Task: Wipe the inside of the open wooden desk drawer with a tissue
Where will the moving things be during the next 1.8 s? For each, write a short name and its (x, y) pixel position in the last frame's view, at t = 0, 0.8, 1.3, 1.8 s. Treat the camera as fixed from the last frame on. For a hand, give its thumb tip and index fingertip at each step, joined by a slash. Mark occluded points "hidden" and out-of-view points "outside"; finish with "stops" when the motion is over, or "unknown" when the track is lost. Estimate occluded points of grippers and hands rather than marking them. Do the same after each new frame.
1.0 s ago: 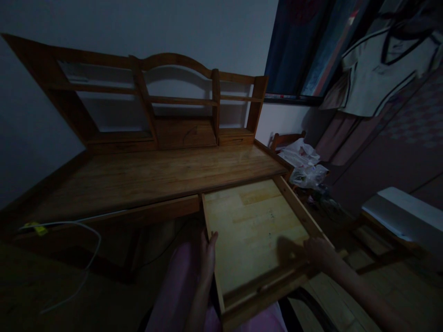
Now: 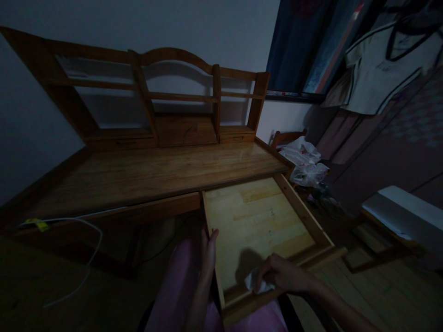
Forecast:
white tissue: (256, 282) (230, 279) (298, 230) (305, 244)
right hand: (271, 283)/(255, 293) (241, 288)/(225, 287) (310, 237)/(301, 236) (314, 245)/(309, 247)

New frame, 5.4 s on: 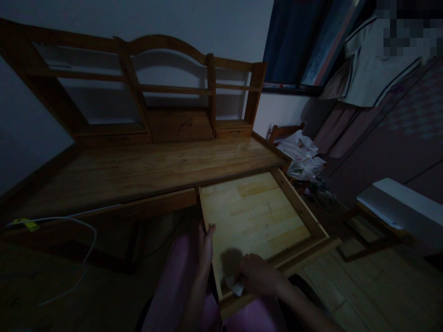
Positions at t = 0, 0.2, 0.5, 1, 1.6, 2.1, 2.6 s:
white tissue: hidden (229, 294) (246, 243) (256, 260) (232, 276) (232, 278) (249, 245)

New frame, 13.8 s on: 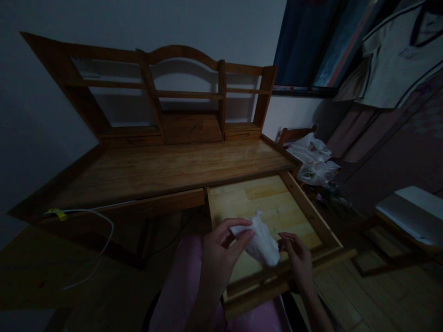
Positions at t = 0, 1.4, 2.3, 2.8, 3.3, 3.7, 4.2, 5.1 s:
white tissue: (260, 240) (262, 240) (262, 242) (260, 245) (255, 232) (246, 237) (247, 241) (251, 243)
left hand: (254, 230)/(250, 226) (250, 231)/(249, 226) (256, 233)/(255, 225) (257, 233)/(253, 224) (260, 242)/(245, 213) (255, 251)/(242, 221) (254, 260)/(243, 227) (253, 254)/(244, 224)
right hand: (284, 238)/(281, 236) (284, 237)/(281, 236) (284, 237)/(281, 236) (285, 237)/(281, 236) (285, 255)/(284, 242) (269, 261)/(266, 251) (270, 267)/(263, 256) (281, 250)/(278, 251)

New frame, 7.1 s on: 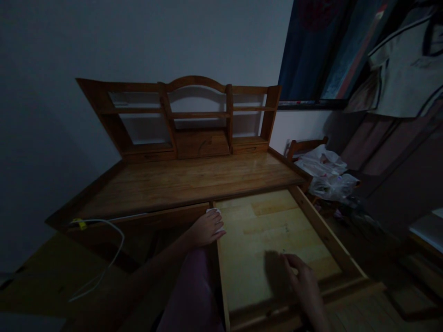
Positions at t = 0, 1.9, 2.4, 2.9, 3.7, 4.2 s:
white tissue: (215, 216) (217, 207) hidden hidden (221, 255) (220, 252)
left hand: (225, 231)/(224, 228) (228, 222)/(230, 216) unknown
right hand: (284, 258)/(280, 259) (286, 257)/(283, 267) stops

